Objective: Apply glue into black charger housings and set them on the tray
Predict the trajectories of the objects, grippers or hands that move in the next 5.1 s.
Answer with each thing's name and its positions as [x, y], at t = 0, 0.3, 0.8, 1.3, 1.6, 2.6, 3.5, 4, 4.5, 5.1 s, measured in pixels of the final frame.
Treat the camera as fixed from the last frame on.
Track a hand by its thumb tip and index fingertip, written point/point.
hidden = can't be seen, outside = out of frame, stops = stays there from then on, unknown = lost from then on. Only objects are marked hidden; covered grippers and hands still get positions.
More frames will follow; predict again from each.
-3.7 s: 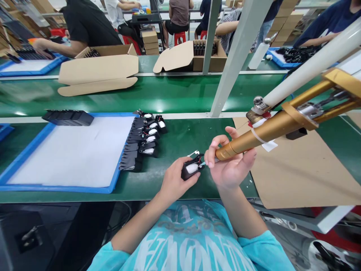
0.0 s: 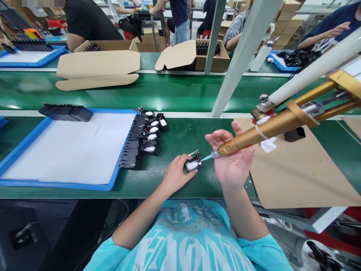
gold glue dispenser gun: [277, 125] [279, 123] [279, 117] [281, 120] [284, 118] [282, 119] [261, 128] [279, 123] [282, 120] [282, 118]
black charger housing: [192, 165] [193, 161] [196, 162] [194, 166] [195, 166] [182, 161] [78, 114] [95, 114] stops
black charger housing: [163, 123] [163, 123] [163, 123] [163, 123] [163, 123] [163, 123] [163, 123] [163, 123] [164, 122] [182, 144]
left hand: [195, 169]/[193, 161] [201, 165]/[200, 152] [194, 164]/[202, 156] [199, 165]/[202, 161] [200, 167]/[201, 160] [177, 149]/[188, 146] [99, 113]/[91, 108] [142, 113]/[137, 101] [165, 131]/[167, 123] [200, 176]/[219, 170]
right hand: [255, 145]/[234, 124] [261, 141]/[241, 122] [266, 133]/[247, 117] [271, 135]/[250, 119] stops

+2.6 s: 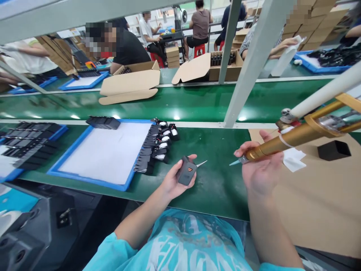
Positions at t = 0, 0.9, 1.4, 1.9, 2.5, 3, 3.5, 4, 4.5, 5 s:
gold glue dispenser gun: [298, 135] [275, 144] [296, 140] [299, 136] [299, 134] [298, 141] [292, 145] [294, 145] [288, 142] [285, 141]
black charger housing: [187, 172] [111, 124] [122, 124] stops
black charger housing: [174, 132] [174, 132] [174, 132] [175, 131] [191, 153] [208, 177] [207, 176] [205, 176] [206, 174] [213, 175]
left hand: [183, 159]/[195, 157] [124, 123]/[119, 119] [157, 123]/[153, 113] [176, 140]/[178, 133] [206, 189]/[226, 185] [209, 186]/[212, 171] [210, 183]/[207, 172] [208, 182]/[206, 172] [208, 180]/[205, 170] [217, 181]/[215, 168]
right hand: [286, 151]/[261, 132] [290, 149]/[265, 135] [288, 151]/[263, 133] [285, 151]/[260, 134] [285, 150]/[261, 134] [282, 157]/[254, 138] [272, 164]/[242, 145] [271, 163]/[243, 152] [267, 161]/[237, 142] [263, 162]/[233, 148]

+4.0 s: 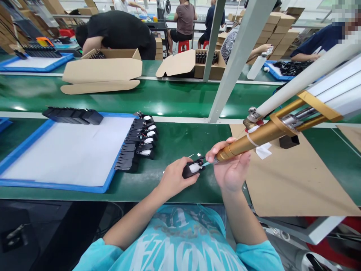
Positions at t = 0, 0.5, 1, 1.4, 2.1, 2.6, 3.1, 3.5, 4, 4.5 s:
gold glue dispenser gun: [267, 132] [263, 131] [261, 129] [261, 130] [261, 130] [263, 131] [266, 123] [268, 127] stops
black charger housing: [193, 168] [193, 167] [200, 167] [199, 167] [200, 167] [196, 164] [195, 165] [194, 165] [194, 170] [191, 171]
left hand: [196, 174]/[193, 165] [195, 172]/[192, 163] [204, 172]/[201, 161] [204, 172]/[201, 161] [204, 172]/[201, 160] [200, 170]/[195, 161] [202, 172]/[202, 157] [196, 168]/[200, 164] [196, 172]/[204, 158] [198, 173]/[200, 167]
right hand: [251, 150]/[228, 141] [247, 148]/[223, 133] [244, 148]/[220, 138] [244, 148]/[219, 132] [245, 148]/[221, 141] [246, 147]/[221, 133] [256, 138]/[236, 124] [260, 140]/[243, 126] [261, 140]/[244, 127] [260, 141]/[244, 133]

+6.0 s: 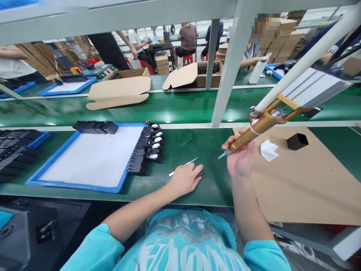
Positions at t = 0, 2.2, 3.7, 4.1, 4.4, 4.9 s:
black charger housing: [197, 174] [123, 142] [111, 128] stops
black charger housing: hidden hidden [181, 107] [181, 107] [181, 107] [189, 118]
left hand: [199, 177]/[201, 169] [117, 135]/[118, 133] [116, 130]/[96, 120] [118, 122]/[92, 111] [170, 116]/[164, 98] [188, 125]/[188, 111]

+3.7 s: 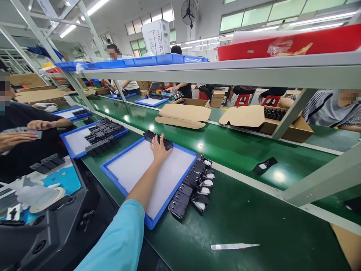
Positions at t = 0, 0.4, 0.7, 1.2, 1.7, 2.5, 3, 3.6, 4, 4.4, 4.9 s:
black charger housing: [264, 166] [264, 166] [264, 166] [270, 183] outside outside outside outside outside outside outside
left hand: [171, 148]/[162, 135] [177, 144]/[165, 129] [233, 161]/[233, 140] [257, 185]/[261, 166] outside outside outside outside outside outside outside/[266, 269]

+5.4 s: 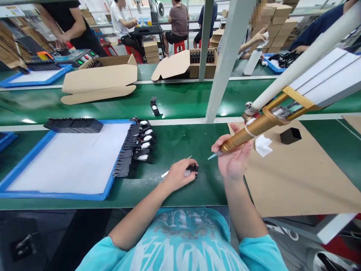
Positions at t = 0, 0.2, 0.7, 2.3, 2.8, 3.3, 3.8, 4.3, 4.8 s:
gold glue dispenser gun: [258, 126] [260, 128] [260, 129] hidden hidden [259, 136] [269, 126] stops
black charger housing: [191, 169] [192, 172] [192, 174] [93, 122] [98, 124] [102, 126] stops
black charger housing: [155, 108] [155, 108] [155, 108] [155, 108] [130, 109] [104, 111] [180, 181] [186, 182] [179, 183]
left hand: [193, 172]/[198, 165] [194, 174]/[202, 164] [198, 174]/[201, 171] [105, 125]/[100, 116] [117, 106]/[100, 97] [128, 125]/[122, 101] [182, 191]/[185, 167] [191, 186]/[198, 185] [184, 192]/[184, 168]

